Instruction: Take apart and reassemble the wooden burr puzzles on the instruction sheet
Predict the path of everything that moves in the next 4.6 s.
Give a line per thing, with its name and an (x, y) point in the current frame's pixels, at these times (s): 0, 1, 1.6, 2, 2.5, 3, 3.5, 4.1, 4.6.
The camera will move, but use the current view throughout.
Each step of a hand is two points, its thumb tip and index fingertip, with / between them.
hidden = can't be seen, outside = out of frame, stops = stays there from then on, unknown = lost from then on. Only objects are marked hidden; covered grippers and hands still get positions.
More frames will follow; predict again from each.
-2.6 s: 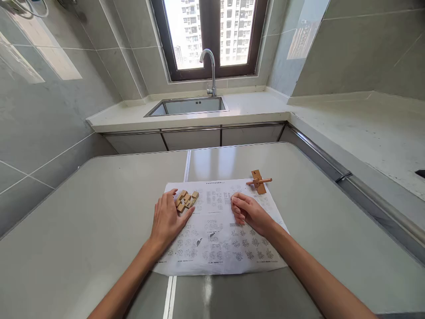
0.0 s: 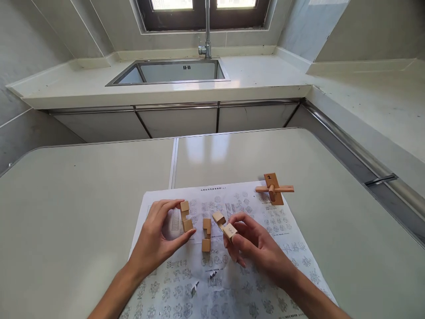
light notched wooden block marked 1: (186, 216) (198, 239) (197, 249) (202, 255) (207, 259) (211, 270) (213, 271) (209, 264) (209, 266)
light notched wooden block marked 3: (224, 226) (228, 226) (217, 263) (210, 256) (207, 259) (211, 256) (211, 256) (208, 253) (209, 253)
left hand: (192, 227)/(184, 203) (203, 255)/(196, 226) (212, 265)/(206, 225) (216, 277)/(211, 232) (219, 279)/(214, 236) (225, 291)/(218, 245) (219, 276)/(222, 248) (222, 289)/(215, 237) (225, 298)/(216, 242)
right hand: (232, 235)/(230, 234) (234, 231)/(230, 229) (231, 278)/(223, 263) (227, 263)/(216, 251) (215, 266)/(220, 260) (215, 259)/(224, 261) (217, 257)/(226, 259) (217, 259)/(217, 249) (218, 259)/(219, 251)

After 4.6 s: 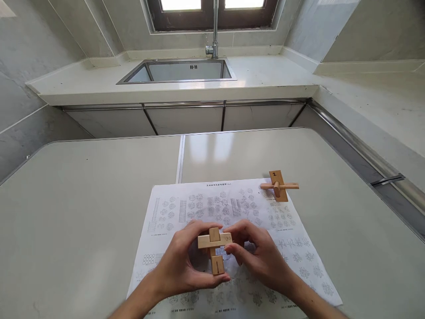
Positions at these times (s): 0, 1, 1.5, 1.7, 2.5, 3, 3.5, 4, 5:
light notched wooden block marked 1: (216, 253) (191, 218) (193, 218) (194, 218) (211, 243) (214, 248) (219, 251) (219, 251) (229, 234)
light notched wooden block marked 3: (215, 241) (189, 211) (191, 210) (192, 211) (208, 231) (212, 234) (216, 236) (217, 240) (224, 229)
light notched wooden block marked 2: (202, 238) (202, 238) (217, 251) (221, 245) (224, 242) (219, 243) (221, 247) (219, 254) (232, 231)
left hand: (230, 282)/(223, 231) (204, 229)/(193, 201) (208, 227)/(196, 200) (208, 228)/(196, 200) (226, 270)/(217, 220) (230, 277)/(222, 223) (233, 274)/(223, 224) (235, 278)/(225, 227) (227, 258)/(218, 211)
right hand: (224, 246)/(224, 240) (216, 267)/(203, 246) (215, 264)/(220, 259) (223, 247)/(222, 249) (230, 248)/(230, 236) (223, 244)/(222, 239) (225, 245)/(213, 240) (224, 245)/(222, 240) (236, 227)/(237, 260)

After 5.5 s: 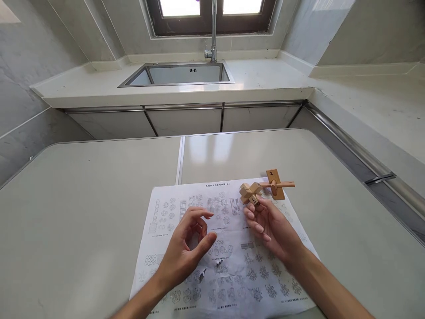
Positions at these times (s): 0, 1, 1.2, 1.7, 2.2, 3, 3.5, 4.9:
left hand: (214, 232)/(214, 219) (214, 230)/(215, 224) (214, 229)/(216, 227) stops
right hand: (255, 195)/(253, 210) (240, 210)/(243, 220) (235, 214)/(241, 225) (236, 213)/(241, 224) (235, 213)/(240, 224) (234, 212)/(239, 223) (234, 213)/(240, 224) (244, 206)/(248, 221)

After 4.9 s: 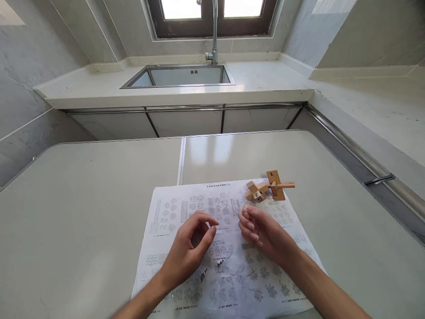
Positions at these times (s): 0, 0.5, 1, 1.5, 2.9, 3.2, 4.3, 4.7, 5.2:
flat brown slotted plank marked 2: (276, 185) (278, 188) (282, 188) (297, 186) (215, 244) (208, 239) (213, 239) (209, 242) (208, 247)
flat brown notched plank: (274, 189) (277, 191) (280, 191) (295, 188) (215, 235) (210, 231) (216, 251) (212, 248) (208, 244)
flat brown notched plank marked 1: (279, 185) (283, 189) (287, 189) (299, 185) (213, 249) (208, 246) (216, 233) (218, 239) (212, 246)
left hand: (216, 228)/(218, 229) (218, 230)/(219, 232) (218, 231)/(217, 231) (217, 233)/(217, 233) (219, 289)/(219, 220) (216, 283)/(208, 215) (206, 250)/(219, 219) (221, 300)/(214, 214) (219, 275)/(209, 212)
right hand: (245, 206)/(249, 221) (276, 189)/(279, 214) (283, 189)/(281, 205) (284, 190)/(278, 204) (211, 259)/(206, 274) (219, 268)/(204, 264) (225, 243)/(215, 225) (224, 244)/(218, 242) (221, 250)/(214, 248)

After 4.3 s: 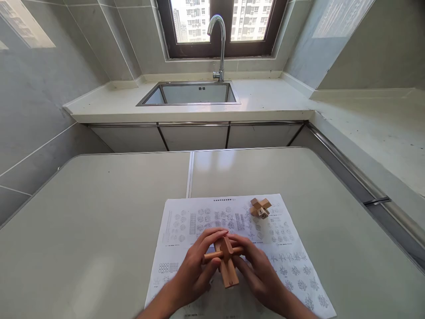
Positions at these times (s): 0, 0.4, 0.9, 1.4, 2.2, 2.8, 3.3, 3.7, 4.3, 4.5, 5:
flat brown slotted plank marked 2: (224, 253) (221, 256) (220, 261) (219, 268) (224, 253) (226, 246) (226, 247) (226, 244) (226, 244) (226, 244) (224, 248)
flat brown notched plank: (227, 264) (223, 261) (219, 257) (220, 262) (230, 257) (227, 252) (221, 246) (199, 224) (184, 209) stops
flat brown notched plank marked 1: (226, 248) (228, 254) (224, 260) (227, 270) (228, 243) (231, 242) (231, 241) (232, 239) (231, 239) (230, 239) (228, 242)
left hand: (218, 263)/(228, 235) (232, 309)/(224, 230) (228, 286)/(220, 228) (233, 294)/(219, 238) (228, 268)/(223, 230) (229, 283)/(214, 216) (223, 271)/(212, 217) (205, 241)/(191, 204) (191, 217)/(173, 194) (190, 216)/(175, 196) (203, 237)/(205, 222)
right hand: (234, 257)/(224, 239) (232, 257)/(227, 256) (230, 263)/(224, 261) (233, 255)/(226, 260) (236, 253)/(232, 251) (234, 254)/(222, 237) (235, 254)/(224, 243) (237, 252)/(226, 241) (237, 252)/(225, 239) (237, 253)/(226, 240) (236, 255)/(226, 245)

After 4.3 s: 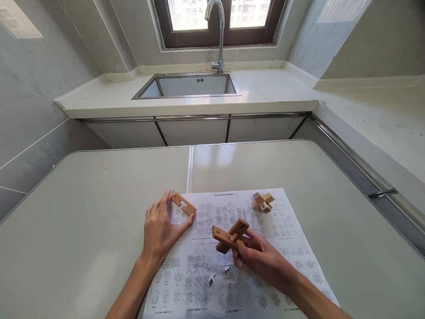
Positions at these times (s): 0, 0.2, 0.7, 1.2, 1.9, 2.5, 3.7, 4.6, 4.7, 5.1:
flat brown slotted plank marked 2: (228, 239) (228, 239) (226, 244) (225, 250) (224, 253) (219, 265) (229, 256) (230, 260) (233, 260) (238, 268)
flat brown notched plank marked 1: (233, 235) (233, 235) (231, 238) (228, 244) (226, 245) (225, 242) (227, 240) (227, 254) (227, 255) (226, 262)
left hand: (191, 213)/(172, 190) (191, 212)/(175, 192) (205, 234)/(206, 218) (229, 276)/(223, 242) (232, 289)/(223, 248) (230, 289)/(220, 247) (225, 262)/(228, 242) (219, 250)/(229, 252) (221, 253)/(228, 259) (230, 266)/(234, 277)
right hand: (240, 248)/(228, 235) (240, 248)/(228, 236) (239, 251)/(228, 240) (239, 253)/(229, 249) (239, 260)/(234, 258) (236, 274)/(234, 269) (231, 261)/(238, 268) (236, 261)/(240, 264) (236, 261)/(237, 259) (239, 260)/(226, 262)

